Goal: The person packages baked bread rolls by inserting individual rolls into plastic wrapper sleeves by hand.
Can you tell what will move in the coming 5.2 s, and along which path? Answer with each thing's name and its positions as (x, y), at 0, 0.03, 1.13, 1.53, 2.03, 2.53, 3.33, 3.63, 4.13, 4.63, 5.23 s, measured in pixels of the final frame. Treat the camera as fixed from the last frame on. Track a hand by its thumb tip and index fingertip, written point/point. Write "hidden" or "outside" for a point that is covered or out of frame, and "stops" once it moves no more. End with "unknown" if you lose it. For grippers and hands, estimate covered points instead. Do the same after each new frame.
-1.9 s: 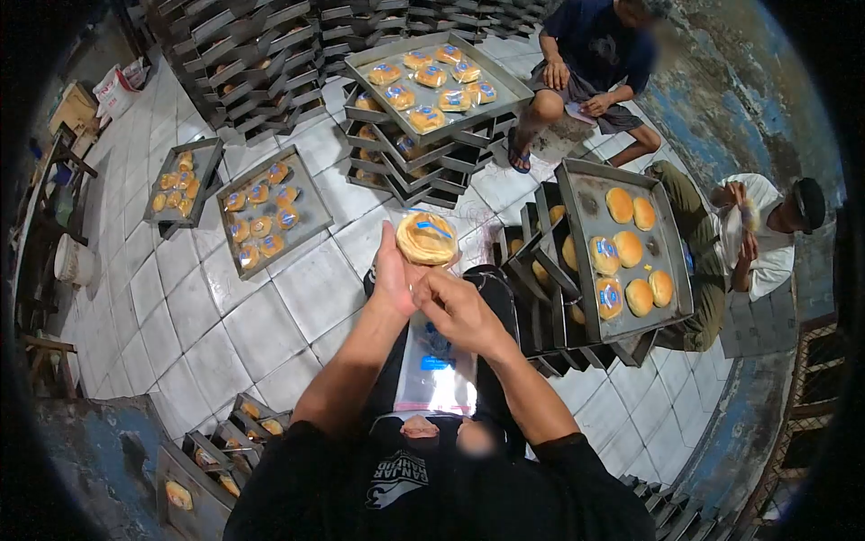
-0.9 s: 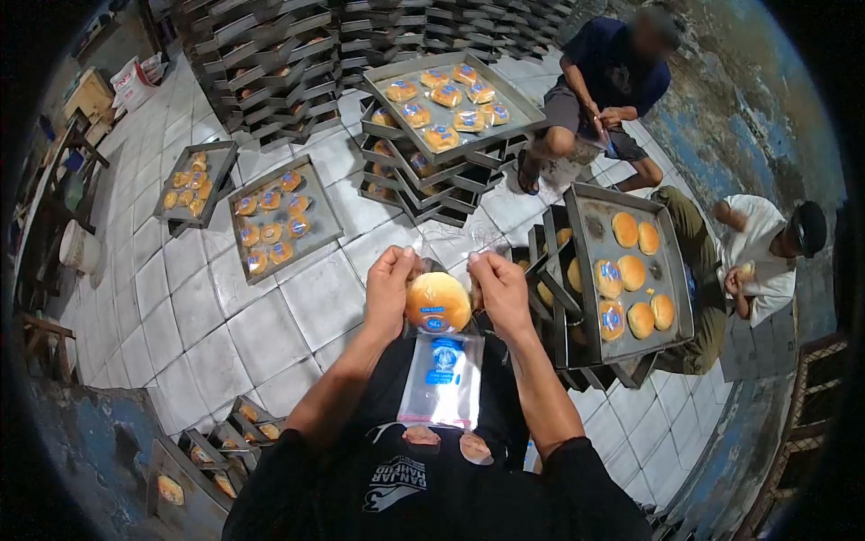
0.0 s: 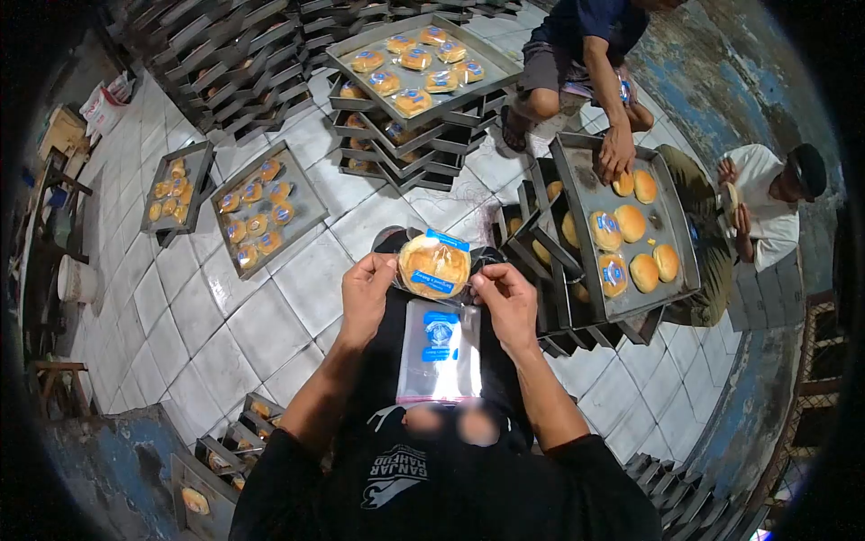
bread roll in plastic wrapper: (434, 265) (435, 264) (419, 257) (421, 257) (596, 181) stops
golden bread roll: (643, 272) (643, 272) (643, 272) (643, 272) (643, 272) (643, 272) (637, 285) (522, 271) (407, 262) (422, 240) (416, 220)
clear wrapper with blue label: hidden hidden hidden hidden (446, 345) (448, 337) (401, 222) (429, 209) (404, 221) (411, 223) (417, 228)
left hand: (391, 261)/(392, 277) (394, 262)/(394, 278) (377, 255)/(380, 270) (381, 257)/(384, 272) (431, 330)/(437, 295) (424, 345)/(440, 339) (386, 240)/(401, 246) (418, 214)/(425, 220) (392, 230)/(424, 232) (394, 240)/(419, 225) (373, 216)/(425, 206)
right hand: (479, 277)/(483, 269) (481, 276)/(485, 269) (532, 245)/(533, 232) (539, 244)/(536, 235) (599, 216)/(613, 198) (487, 343)/(490, 318) (633, 281)/(646, 274) (515, 294)/(536, 257) (417, 301)/(411, 262) (432, 274)/(420, 241) (414, 295)/(417, 286)

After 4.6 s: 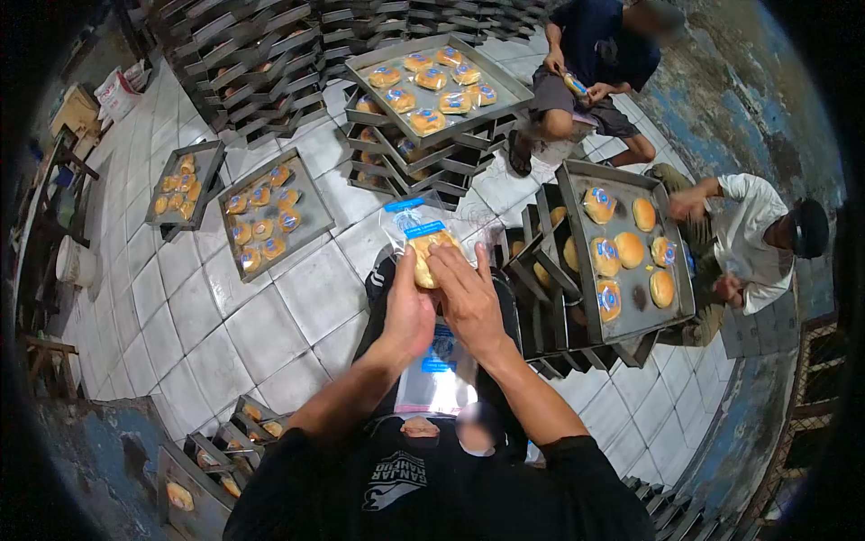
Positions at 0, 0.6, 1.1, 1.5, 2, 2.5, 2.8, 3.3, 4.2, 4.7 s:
golden bread roll: (431, 256) (426, 236) (413, 287) (428, 284) (423, 290) (618, 285) (636, 300) stops
golden bread roll: (662, 288) (662, 288) (662, 288) (662, 288) (662, 288) (662, 288) (662, 288) (660, 288) (469, 285) (390, 281)
clear wrapper with blue label: (422, 238) (427, 244) (416, 288) (429, 282) (423, 291) (618, 285) (636, 300) stops
clear wrapper with blue label: hidden hidden hidden hidden hidden (456, 360) (457, 347) (417, 269) (437, 229) (371, 251)
left hand: (407, 253)/(431, 240) (387, 228)/(437, 223) (385, 262)/(421, 263) (404, 242)/(413, 253) (382, 286)/(387, 299) (430, 343)/(442, 316) (450, 356)/(456, 336) (410, 282)/(418, 294) (434, 235)/(452, 240) (369, 249)/(395, 251)
right hand: (441, 288)/(433, 255) (423, 307)/(427, 298) (437, 309)/(435, 293) (446, 259)/(453, 265) (448, 308)/(442, 324) (612, 329)/(626, 324) (489, 365)/(494, 355) (668, 273)/(672, 287) (479, 308)/(478, 291) (400, 322)/(390, 292)

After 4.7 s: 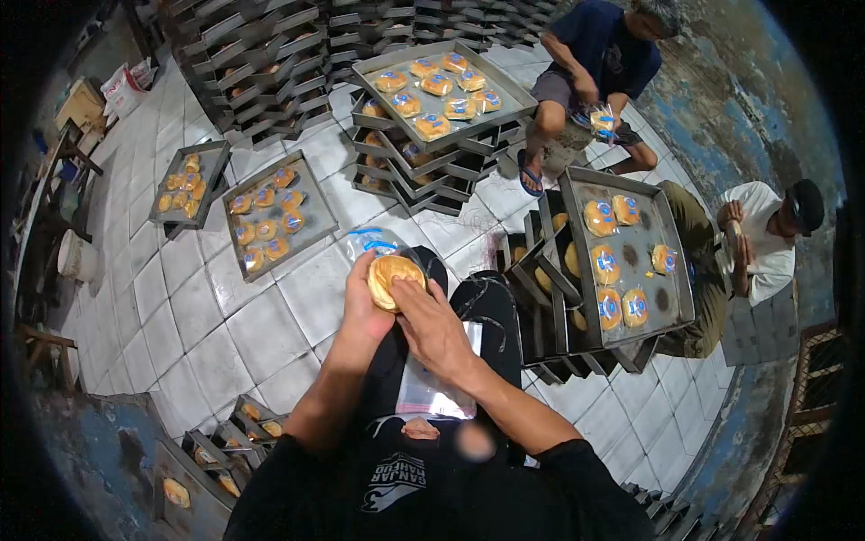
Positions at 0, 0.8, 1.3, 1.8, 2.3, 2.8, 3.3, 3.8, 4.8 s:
golden bread roll: (395, 281) (402, 234) (380, 250) (403, 258) (413, 291) (429, 301) (416, 304) (422, 266) (460, 100)
clear wrapper with blue label: (376, 252) (403, 245) (385, 261) (403, 263) (413, 289) (423, 292) (412, 295) (420, 262) (665, 160)
left hand: (374, 250)/(400, 252) (356, 219)/(404, 210) (338, 239)/(375, 227) (362, 243)/(398, 233) (370, 252)/(387, 243) (383, 246)/(396, 255) (363, 259)/(389, 272) (375, 272)/(382, 284) (425, 360)/(447, 350)
right hand: (404, 321)/(395, 291) (411, 350)/(420, 347) (423, 328)/(436, 328) (412, 319)/(423, 320) (440, 297)/(446, 278) (452, 258)/(453, 268) (434, 291)/(439, 281) (460, 265)/(466, 294) (473, 359)/(479, 333)

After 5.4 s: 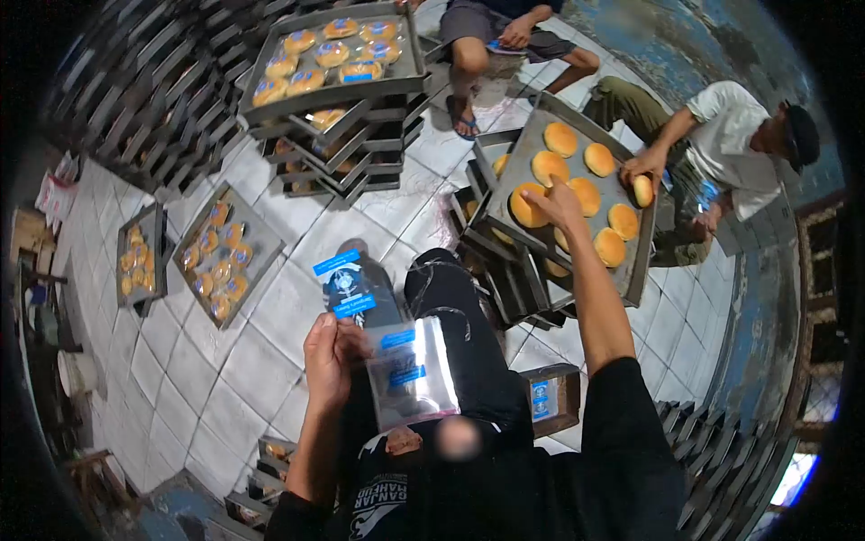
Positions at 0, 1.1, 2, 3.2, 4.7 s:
golden bread roll: (530, 204) (332, 309) (319, 271) (318, 299) (525, 214)
clear wrapper with blue label: (346, 289) (329, 277) (339, 253) (327, 290) (525, 214)
left hand: (328, 317)/(345, 325) (318, 296)/(333, 278) (290, 270)/(330, 244) (270, 299)/(311, 277) (381, 362)/(378, 332)
right hand: (527, 192)/(547, 190) (361, 337)/(333, 307) (343, 326)/(322, 312) (363, 333)/(362, 314) (509, 279)/(530, 245)

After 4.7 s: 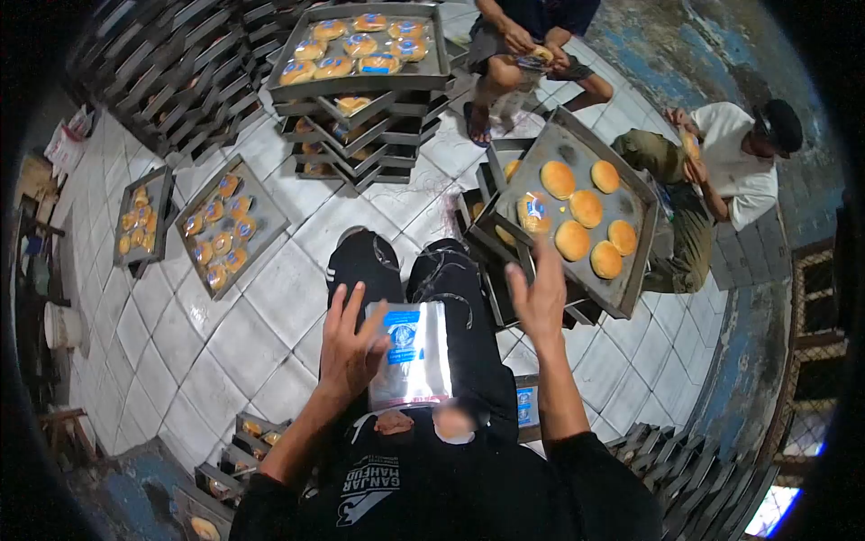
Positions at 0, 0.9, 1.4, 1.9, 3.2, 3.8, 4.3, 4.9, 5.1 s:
golden bread roll: (572, 241) (562, 238) (410, 259) (339, 280) (313, 239) (352, 287) (365, 270) (503, 219) (568, 238)
clear wrapper with blue label: (407, 349) (350, 219) (359, 195) (327, 248) (319, 243) (356, 286) (365, 267) (503, 219) (568, 238)
left hand: (381, 335)/(384, 301) (338, 256)/(354, 258) (346, 215)/(377, 223) (315, 255)/(348, 245) (272, 241)/(311, 220) (301, 259)/(339, 247) (303, 240)/(318, 255) (372, 271)/(365, 241) (378, 332)/(383, 302)
right hand: (514, 267)/(537, 237) (558, 240)/(569, 232) (427, 282)/(422, 261) (353, 317)/(333, 284) (356, 366)/(368, 355) (365, 320)/(365, 299) (393, 213)/(405, 242) (524, 262)/(527, 271) (534, 301)/(549, 288)

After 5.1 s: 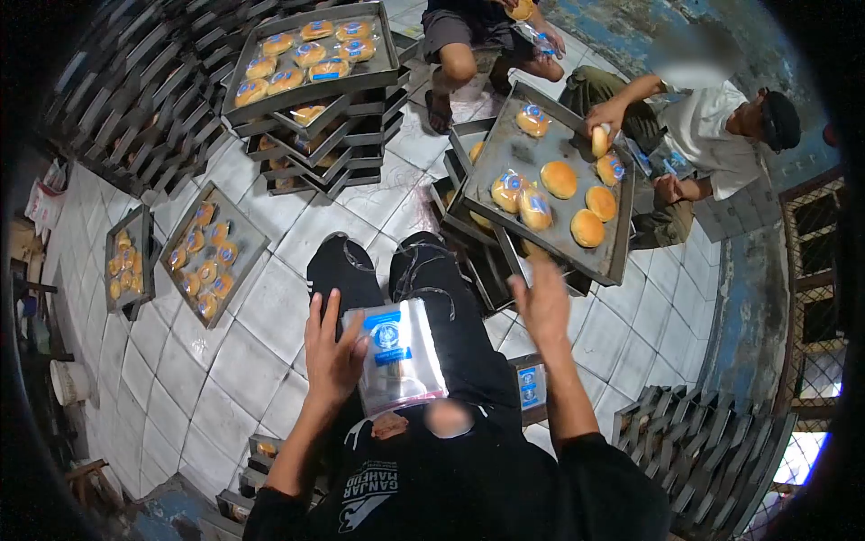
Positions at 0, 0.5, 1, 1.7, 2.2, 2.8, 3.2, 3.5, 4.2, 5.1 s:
golden bread roll: (587, 227) (587, 227) (574, 236) (344, 273) (314, 239) (325, 286) (385, 327) (391, 330) (326, 288) (344, 290)
clear wrapper with blue label: (392, 352) (390, 327) (332, 253) (330, 246) (322, 236) (325, 286) (383, 324) (390, 327) (327, 288) (343, 290)
left hand: (359, 337)/(357, 307) (370, 331)/(370, 339) (319, 276)/(335, 275) (313, 249)/(341, 242) (296, 247)/(312, 224) (285, 276)/(330, 260) (340, 280)/(342, 262) (376, 353)/(389, 337) (286, 260)/(311, 260) (304, 298)/(314, 308)
right hand: (514, 282)/(528, 267) (544, 208)/(544, 202) (571, 235)/(583, 226) (360, 304)/(346, 283) (343, 277)/(321, 241) (345, 314)/(343, 302) (369, 253)/(365, 252) (386, 260)/(380, 262) (341, 263)/(348, 262) (383, 301)/(383, 300)

